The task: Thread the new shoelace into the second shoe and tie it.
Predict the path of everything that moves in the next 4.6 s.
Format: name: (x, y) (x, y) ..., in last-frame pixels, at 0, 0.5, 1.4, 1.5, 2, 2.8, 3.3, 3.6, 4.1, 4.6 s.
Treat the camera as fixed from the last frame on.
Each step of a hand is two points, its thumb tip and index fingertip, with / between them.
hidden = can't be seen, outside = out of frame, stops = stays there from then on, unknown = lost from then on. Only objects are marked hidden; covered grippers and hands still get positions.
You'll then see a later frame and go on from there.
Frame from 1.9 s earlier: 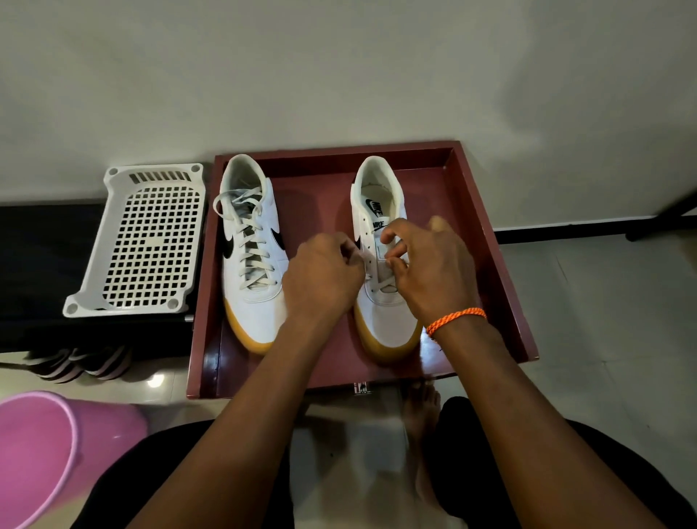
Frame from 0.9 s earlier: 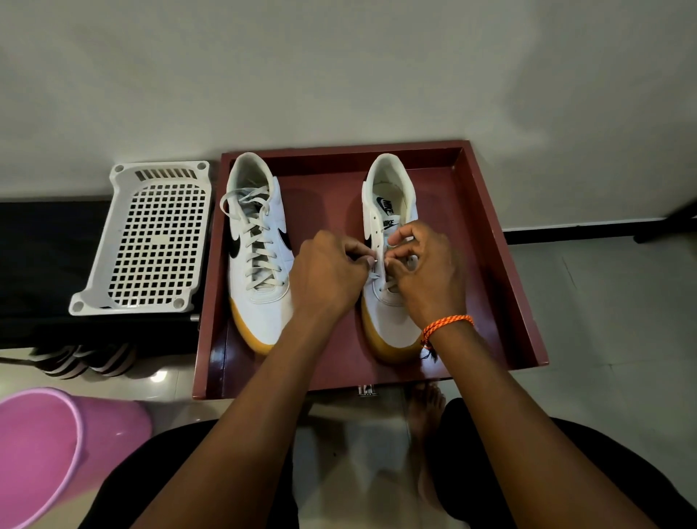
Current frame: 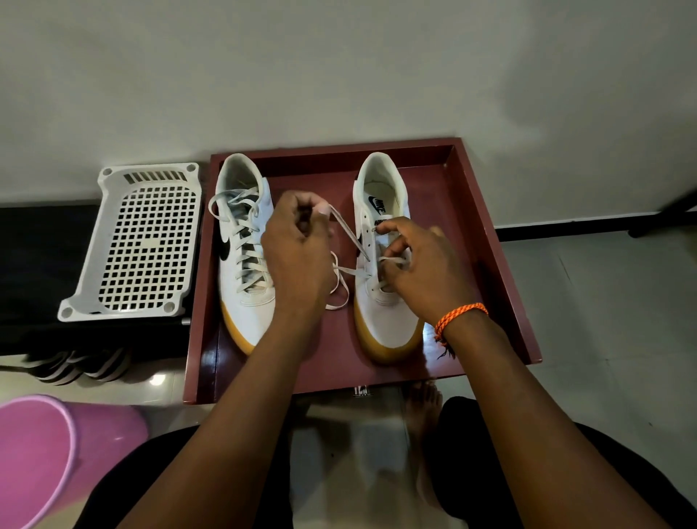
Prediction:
white shoelace: (357, 262) (375, 262) (370, 262) (362, 265) (351, 263) (344, 263) (347, 268) (379, 236) (377, 223) (390, 229)
left hand: (319, 207)/(325, 211) (366, 239)/(362, 257) (365, 231)/(362, 248) (357, 220)/(362, 235) (330, 206)/(330, 214) (336, 205)/(349, 219) (338, 217)/(341, 206) (353, 213)/(374, 214) (291, 181)/(318, 204) (357, 222)/(375, 218)
right hand: (388, 262)/(379, 225) (390, 260)/(381, 235) (394, 261)/(385, 242) (392, 260)/(386, 242) (391, 264)/(385, 244) (393, 267)/(384, 251) (362, 281)/(365, 275) (398, 216)/(391, 213) (466, 186)/(456, 187) (412, 217)/(401, 213)

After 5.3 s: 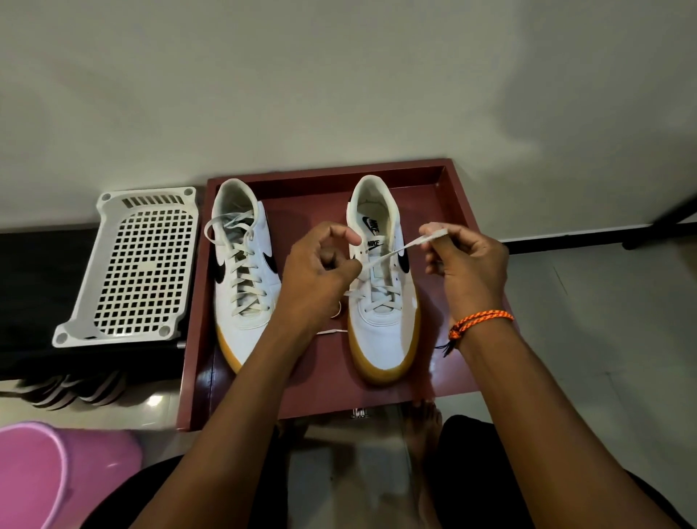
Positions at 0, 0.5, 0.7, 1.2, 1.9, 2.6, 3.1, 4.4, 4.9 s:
white shoelace: (381, 260) (379, 275) (380, 273) (387, 275) (391, 289) (392, 288) (392, 286) (391, 283) (403, 275)
left hand: (352, 267)/(357, 247) (350, 263)/(373, 246) (369, 256)/(390, 238) (385, 259)/(388, 257) (378, 264)/(373, 269) (384, 270)/(388, 272) (385, 271)/(389, 275) (403, 282)/(390, 273) (400, 285)/(393, 283)
right hand: (429, 233)/(425, 231) (392, 254)/(390, 250) (387, 254)/(390, 252) (401, 252)/(397, 260) (411, 269)/(403, 276) (405, 284)/(404, 279) (403, 278)/(399, 278) (417, 270)/(409, 279) (435, 226)/(430, 228)

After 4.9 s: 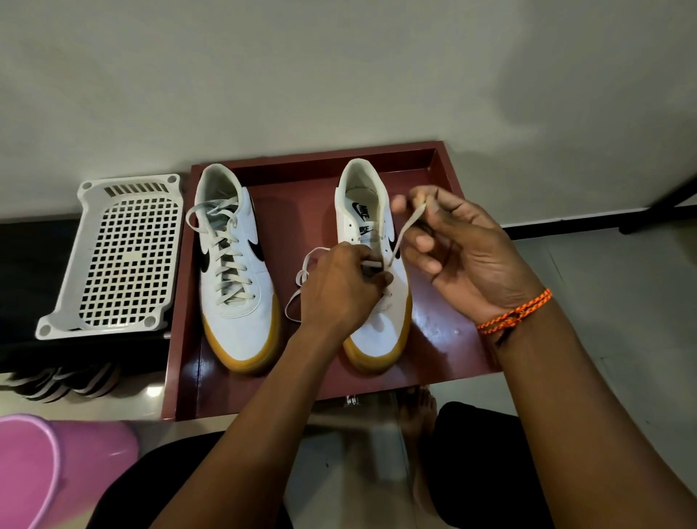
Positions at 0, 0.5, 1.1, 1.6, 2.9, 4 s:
white shoelace: (389, 260) (379, 264) (391, 254) (374, 264) (394, 251) (363, 273)
left hand: (388, 271)/(381, 269) (386, 265)/(375, 255) (387, 266)/(376, 258) (383, 268)/(381, 257) (391, 277)/(352, 241) (351, 260)/(344, 269)
right hand: (420, 207)/(414, 209) (389, 256)/(396, 277) (415, 197)/(422, 215) (382, 254)/(395, 277) (424, 211)/(435, 230) (370, 268)/(369, 269)

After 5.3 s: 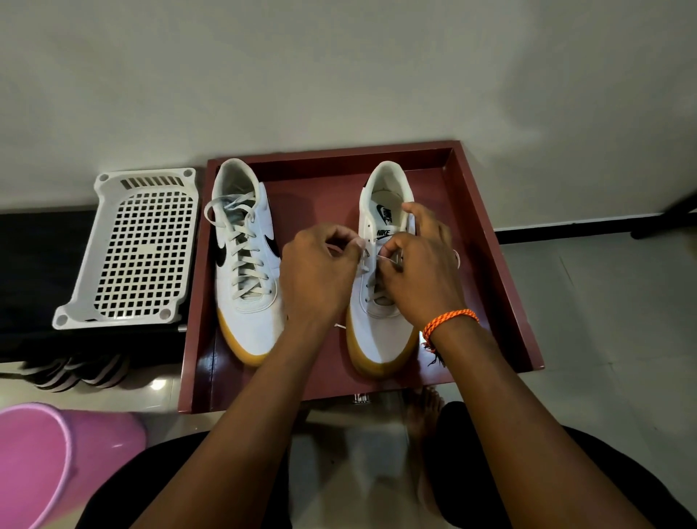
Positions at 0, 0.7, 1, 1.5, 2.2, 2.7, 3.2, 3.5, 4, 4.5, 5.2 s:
white shoelace: (372, 264) (376, 266) (363, 261) (363, 262) (350, 260) (379, 266) (346, 261) (349, 258) (337, 262) (351, 256) (382, 230)
left hand: (358, 236)/(359, 239) (360, 238)/(359, 252) (335, 211)/(351, 229) (343, 222)/(344, 244) (316, 210)/(326, 214) (363, 252)/(360, 263) (321, 202)/(326, 210) (303, 193)/(306, 200) (304, 206)/(306, 208) (336, 233)/(356, 226) (294, 194)/(312, 197)
right hand: (384, 262)/(382, 263) (385, 264)/(386, 266) (392, 256)/(388, 262) (389, 256)/(388, 269) (396, 250)/(389, 268) (387, 261)/(388, 268) (383, 266)/(390, 267) (385, 275)/(387, 258) (360, 279)/(353, 262) (369, 261)/(368, 254) (468, 205)/(459, 204)

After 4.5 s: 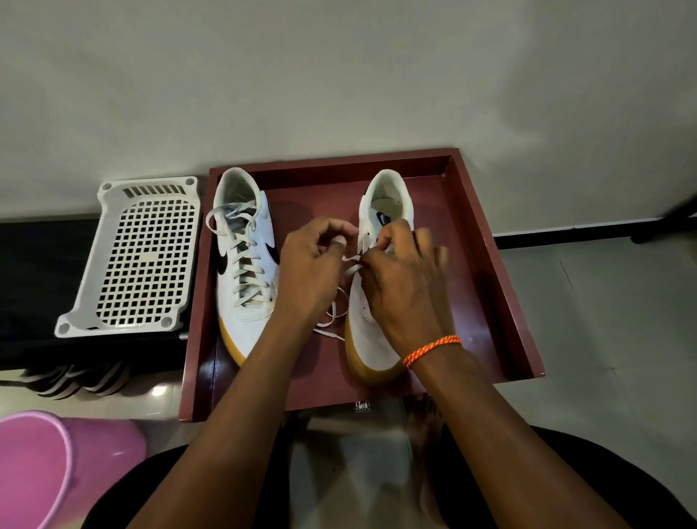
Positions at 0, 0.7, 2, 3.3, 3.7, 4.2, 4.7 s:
white shoelace: (351, 264) (381, 239) (390, 262) (388, 280) (390, 268) (391, 263) (395, 261)
left hand: (336, 241)/(356, 234) (295, 204)/(312, 206) (394, 238)/(394, 233) (387, 257)/(387, 257) (398, 268)/(390, 256) (396, 272)/(385, 254) (398, 273)/(384, 255)
right hand: (369, 268)/(368, 262) (466, 213)/(457, 212) (405, 241)/(402, 239) (413, 283)/(408, 268) (403, 263)/(400, 260) (412, 250)/(403, 256) (434, 218)/(427, 215)

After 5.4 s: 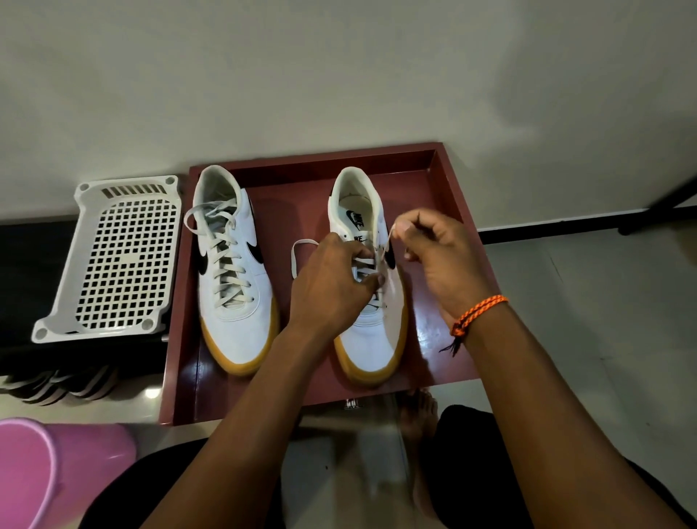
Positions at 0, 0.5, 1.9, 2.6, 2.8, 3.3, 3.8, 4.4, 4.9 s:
white shoelace: (377, 257) (370, 262) (369, 263) (383, 259) (382, 260) (368, 273) (362, 271) (346, 255) (367, 241)
left hand: (382, 270)/(369, 252) (377, 271)/(373, 254) (381, 271)/(368, 250) (384, 274)/(369, 255) (381, 275)/(356, 244) (353, 248)/(335, 275) (336, 259)/(338, 247) (336, 246)/(341, 252) (315, 199)/(343, 228)
right hand: (402, 226)/(393, 234) (385, 253)/(386, 261) (396, 243)/(389, 245) (426, 209)/(417, 212) (415, 239)/(412, 224) (394, 243)/(386, 243) (382, 250)/(379, 237) (344, 259)/(344, 249) (418, 199)/(411, 198)

